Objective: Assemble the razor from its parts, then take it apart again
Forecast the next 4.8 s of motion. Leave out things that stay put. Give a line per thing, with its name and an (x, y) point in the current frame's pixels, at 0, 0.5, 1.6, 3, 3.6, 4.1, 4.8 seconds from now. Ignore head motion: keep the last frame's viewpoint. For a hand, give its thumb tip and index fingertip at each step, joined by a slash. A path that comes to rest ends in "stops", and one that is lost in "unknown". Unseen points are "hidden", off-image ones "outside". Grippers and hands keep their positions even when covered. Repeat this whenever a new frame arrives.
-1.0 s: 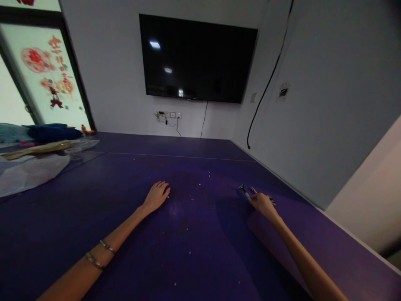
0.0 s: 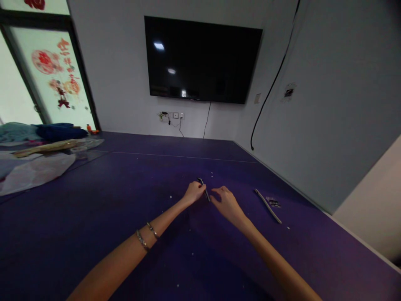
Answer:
black and silver razor handle: (206, 191) (185, 196) stops
white toothbrush: (268, 206) (260, 196) (259, 202) (200, 198) stops
clear pack of razor cartridges: (273, 202) (273, 202) (273, 202) (273, 202) (270, 199) (273, 201) (242, 194)
small black razor head: (200, 180) (187, 186) stops
left hand: (205, 184)/(203, 194) (187, 193)/(185, 197) (190, 196)/(185, 200) (191, 192)/(186, 196) (176, 184)/(175, 190) stops
right hand: (213, 196)/(211, 191) (257, 200)/(255, 201) (256, 202)/(260, 208) (199, 194)/(204, 198) (269, 207)/(261, 196) (278, 207)/(269, 196) (244, 198)/(240, 186)

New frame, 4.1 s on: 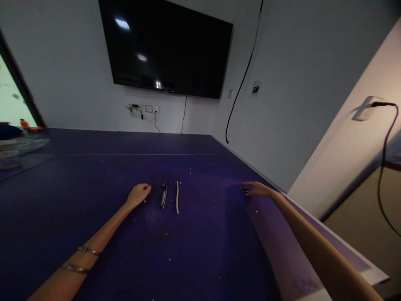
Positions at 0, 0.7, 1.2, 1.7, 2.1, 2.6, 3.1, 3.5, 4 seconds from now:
clear pack of razor cartridges: (244, 190) (218, 188) (189, 192) stops
left hand: (150, 187)/(149, 194) (152, 188)/(151, 194) (153, 190)/(153, 194) (154, 190)/(153, 194) (154, 190)/(153, 194) (149, 186)/(150, 188) (149, 192)/(145, 186) stops
right hand: (248, 194)/(241, 186) (220, 191)/(217, 180) (190, 196)/(186, 182) (189, 196)/(186, 184) (189, 197)/(186, 185) (204, 186)/(202, 183) (210, 190)/(208, 186) stops

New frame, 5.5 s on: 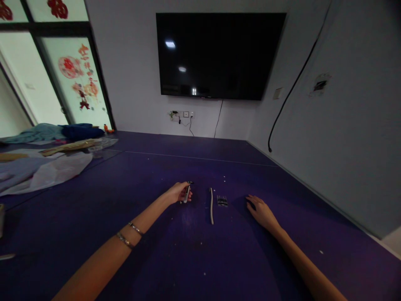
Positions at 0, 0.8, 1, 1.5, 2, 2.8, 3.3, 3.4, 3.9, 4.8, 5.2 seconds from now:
black and silver razor handle: (187, 194) (187, 195) (188, 195) (187, 195) (186, 188) (198, 199) (199, 199) (198, 197) (188, 186) (192, 191) (193, 193)
small black razor head: (191, 182) (194, 186) (194, 187) (193, 186) (190, 177) (202, 188) (204, 186) (203, 185) (197, 192) stops
left hand: (190, 184)/(190, 189) (191, 184)/(190, 191) (192, 184)/(191, 192) (192, 184)/(190, 192) (190, 178)/(189, 190) (202, 191)/(198, 205) (203, 192)/(198, 206) (201, 190)/(197, 203) (190, 178)/(190, 191) (196, 183)/(194, 195) (196, 184)/(195, 197)
right hand: (247, 204)/(245, 198) (247, 204)/(245, 198) (247, 204)/(245, 198) (248, 204)/(245, 198) (248, 204)/(245, 198) (206, 186)/(201, 186) (207, 184)/(203, 185) (206, 184)/(202, 185) (198, 192)/(196, 191) (209, 206)/(210, 194) (211, 205)/(209, 194)

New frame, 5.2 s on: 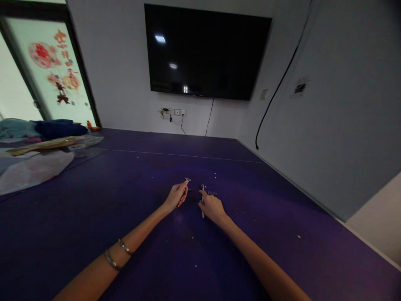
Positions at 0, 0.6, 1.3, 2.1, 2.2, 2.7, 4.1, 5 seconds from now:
black and silver razor handle: (184, 190) (187, 190) (197, 190) (194, 191) (194, 192) stops
white toothbrush: (203, 201) (217, 176) (225, 180) (218, 182) (217, 184) (218, 183) (222, 184) (224, 186)
left hand: (187, 182)/(186, 194) (191, 183)/(193, 188) (203, 193)/(200, 193) (201, 196)/(198, 194) (201, 196)/(198, 195) (202, 197)/(199, 196) stops
right hand: (202, 202)/(200, 191) (224, 183)/(220, 179) (235, 189)/(229, 186) (229, 189)/(224, 187) (229, 191)/(223, 188) (229, 190)/(223, 187) (231, 192)/(226, 188) (233, 193)/(227, 189)

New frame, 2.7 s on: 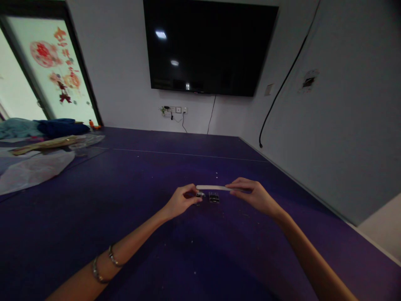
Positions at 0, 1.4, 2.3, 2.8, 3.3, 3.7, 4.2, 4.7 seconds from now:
white toothbrush: (218, 188) (222, 189) (225, 190) (226, 190) (226, 195) (227, 193) (224, 194) (222, 192)
right hand: (231, 193)/(224, 189) (234, 194)/(228, 190) (235, 195)/(229, 191) (237, 196)/(231, 192) (237, 197)/(231, 194) (237, 197)/(231, 193) (236, 197)/(229, 193) (234, 196)/(227, 192)

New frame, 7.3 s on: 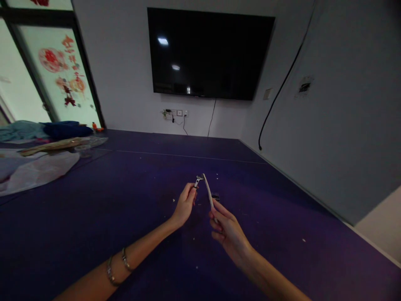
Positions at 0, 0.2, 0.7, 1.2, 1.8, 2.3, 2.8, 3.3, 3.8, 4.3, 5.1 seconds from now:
white toothbrush: (210, 196) (208, 202) (209, 195) (208, 196) (208, 200) (209, 197) (208, 196) (224, 179) (221, 181) (212, 178) (210, 181)
left hand: (196, 187)/(198, 189) (194, 186)/(197, 187) (196, 187)/(197, 189) (196, 187)/(198, 189) (196, 187)/(198, 188) (197, 188)/(199, 190) (196, 187)/(198, 189) (197, 187)/(194, 185) (192, 181)/(194, 182) (191, 181)/(195, 184) (194, 184)/(198, 187)
right hand: (211, 212)/(209, 201) (210, 215)/(207, 204) (209, 211)/(208, 201) (209, 213)/(208, 202) (208, 215)/(207, 203) (208, 214)/(207, 202) (208, 213)/(207, 202) (226, 189)/(221, 184) (226, 186)/(222, 193) (218, 181)/(217, 188) (215, 184)/(214, 189)

